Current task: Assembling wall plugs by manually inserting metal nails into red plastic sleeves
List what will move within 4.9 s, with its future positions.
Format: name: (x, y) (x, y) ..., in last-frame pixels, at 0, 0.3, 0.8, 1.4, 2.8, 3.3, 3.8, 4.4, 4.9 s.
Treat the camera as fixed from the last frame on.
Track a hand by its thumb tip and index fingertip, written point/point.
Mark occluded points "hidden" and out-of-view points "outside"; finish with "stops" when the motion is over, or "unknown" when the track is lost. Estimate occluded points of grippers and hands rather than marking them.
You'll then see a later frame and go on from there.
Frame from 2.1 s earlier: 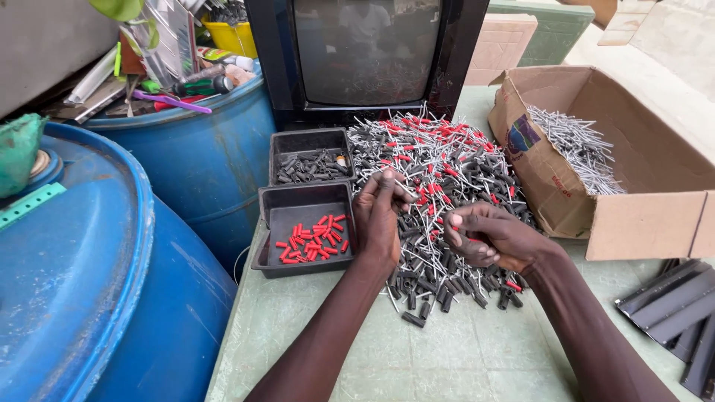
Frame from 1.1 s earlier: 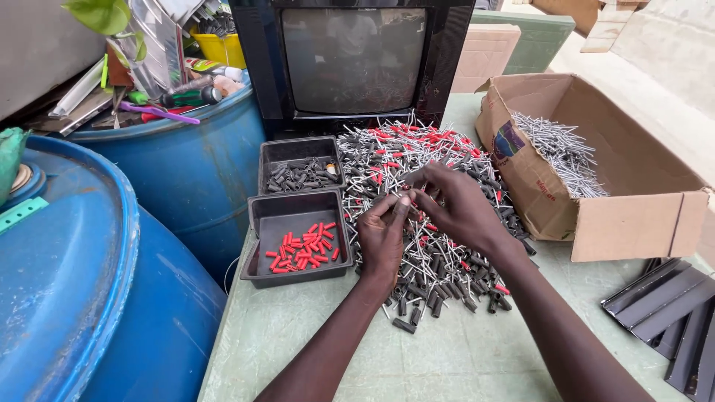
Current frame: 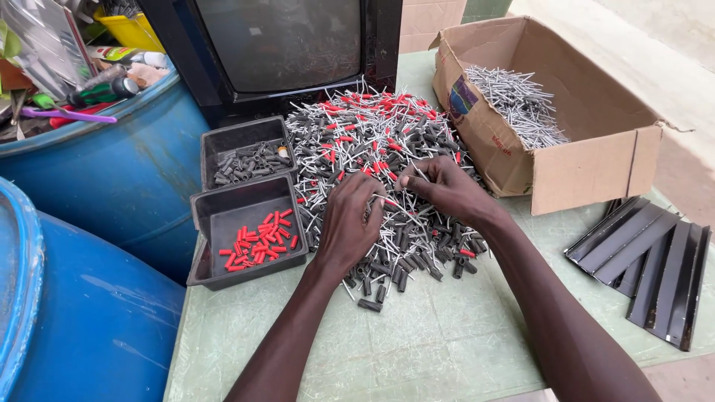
bunch of metal nails: (419, 172) (403, 184) (410, 170) (425, 153) (414, 177) (534, 107) hidden hidden hidden
left hand: (377, 203)/(385, 200) (367, 186)/(376, 183) (372, 180)/(373, 170) (389, 191)/(389, 188) (379, 187)/(381, 178) (367, 177)/(371, 175) (353, 183)/(366, 185) (348, 186)/(366, 181) (298, 158)/(299, 172)
right hand: (401, 181)/(397, 191) (382, 195)/(381, 206) (403, 179)/(394, 170) (404, 151)/(404, 159) (413, 149)/(408, 163) (515, 110)/(534, 101) (418, 220)/(419, 214) (414, 169)/(409, 179) (418, 159)/(403, 167)

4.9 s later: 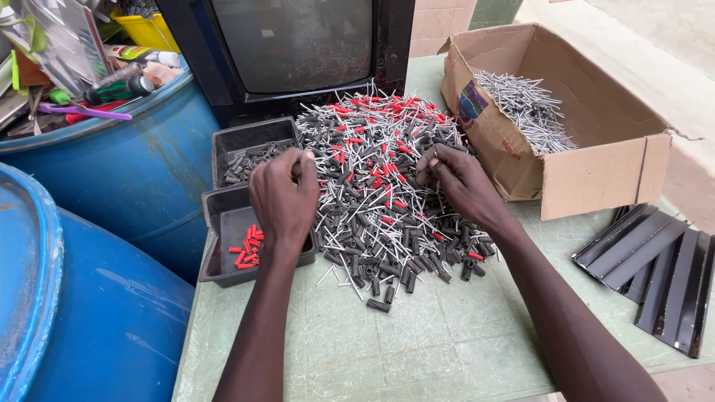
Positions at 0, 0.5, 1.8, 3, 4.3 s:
bunch of metal nails: (432, 160) hidden (404, 180) hidden (440, 179)
left hand: (310, 159)/(311, 173) (368, 213)/(369, 197) (386, 192)/(396, 203) (397, 215)/(405, 211) (393, 184)/(395, 185)
right hand: (428, 162)/(413, 169) (412, 197)/(403, 186) (387, 177)/(385, 186) (423, 211)/(436, 214) (416, 170)/(414, 177)

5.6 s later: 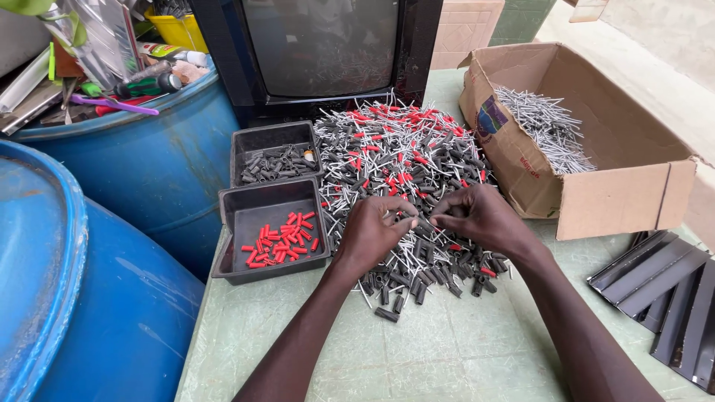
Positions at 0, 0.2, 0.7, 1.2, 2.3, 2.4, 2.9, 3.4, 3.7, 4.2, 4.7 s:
bunch of metal nails: (445, 218) (438, 222) (468, 205) (448, 221) (429, 209) (447, 197) (460, 186) (477, 171) (491, 190) (451, 202) (431, 219)
small bunch of metal nails: hidden hidden hidden hidden hidden hidden (374, 205) (363, 189) stops
left hand: (414, 226)/(424, 215) (399, 223)/(412, 214) (406, 218)/(418, 207) (406, 195)/(408, 205) (394, 224)/(395, 222) (401, 228)/(395, 226) (376, 189)/(376, 200) (385, 190)/(381, 199) (379, 218)/(383, 222) (389, 217)/(388, 213) (376, 187)/(380, 193)
right hand: (432, 225)/(427, 222) (431, 234)/(432, 228) (455, 181)/(452, 183) (438, 233)/(425, 221) (419, 215)/(417, 209) (433, 199)/(431, 196) (452, 187)/(447, 177) (465, 162)/(468, 162) (486, 155)/(473, 166) (432, 213)/(436, 220) (417, 234)/(431, 233)

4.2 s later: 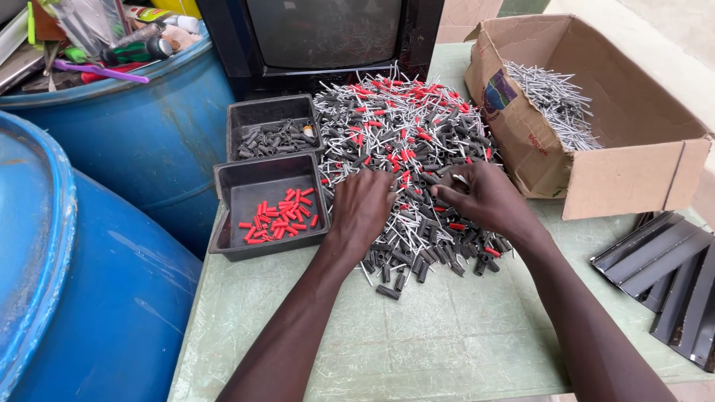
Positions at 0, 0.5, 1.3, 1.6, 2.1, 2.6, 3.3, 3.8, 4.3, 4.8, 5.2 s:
bunch of metal nails: (458, 182) (436, 200) (419, 209) (424, 204) (460, 188) (415, 219) (415, 213) (443, 180) (419, 203) (441, 190) (433, 207)
small bunch of metal nails: (365, 168) (363, 168) (374, 184) (374, 183) hidden hidden hidden hidden (387, 176) (374, 189) (373, 190)
left hand: (393, 197)/(392, 193) (381, 166)/(385, 172) (381, 156)/(381, 181) (380, 156)/(384, 181) (401, 172)/(408, 197) (376, 155)/(385, 180) (382, 159)/(391, 186) (372, 149)/(386, 171) (397, 161)/(405, 178) (370, 157)/(384, 172) (365, 155)/(381, 175)
right hand: (438, 193)/(442, 201) (421, 215)/(435, 214) (400, 220)/(388, 214) (416, 211)/(403, 202) (452, 154)/(447, 175) (411, 231)/(400, 215) (409, 227)/(413, 220) (420, 180)/(419, 187) (411, 183)/(409, 197) (438, 160)/(431, 174) (421, 168)/(409, 186)

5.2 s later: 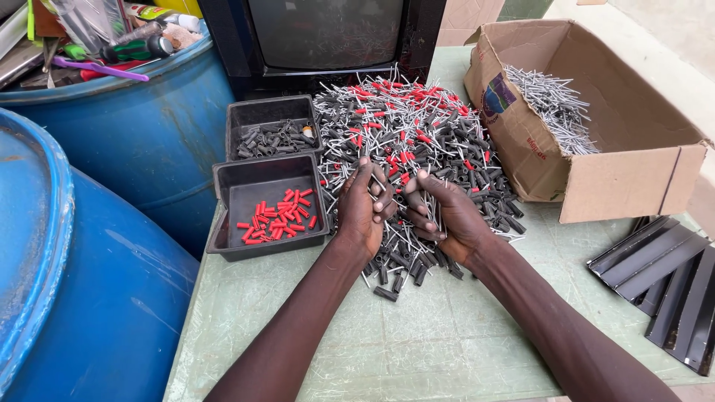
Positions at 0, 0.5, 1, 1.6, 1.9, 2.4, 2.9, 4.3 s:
bunch of metal nails: (432, 210) (397, 210) (414, 203) (403, 197) (418, 180) (604, 77) hidden hidden
left hand: (366, 157)/(381, 177) (348, 149)/(365, 171) (338, 155)/(354, 170) (384, 180)/(405, 175) (404, 167)/(411, 152) (360, 143)/(380, 127) (391, 158)/(393, 136) (413, 207)/(418, 181)
right hand: (421, 171)/(409, 189) (373, 216)/(380, 228) (398, 190)/(388, 202) (389, 213)/(387, 200) (408, 185)/(406, 185) (611, 65)/(595, 82) (425, 228)/(432, 227) (429, 191)/(426, 193)

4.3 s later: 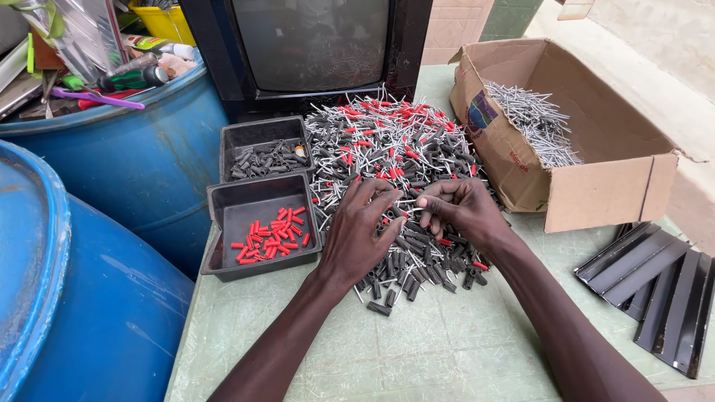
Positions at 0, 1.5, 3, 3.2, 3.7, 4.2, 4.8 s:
few metal nails: (413, 209) (375, 213) (353, 183) (362, 186) (362, 184) (364, 178) (356, 186)
left hand: (403, 219)/(406, 194) (371, 202)/(387, 189) (351, 164)/(364, 178) (365, 171)/(370, 180) (385, 178)/(385, 182) (380, 165)/(384, 177) (384, 163)/(392, 159)
right hand: (418, 202)/(415, 205) (375, 224)/(374, 213) (422, 198)/(400, 182) (403, 202)/(394, 185) (419, 162)/(422, 169) (408, 166)/(410, 184) (399, 169)/(387, 157)

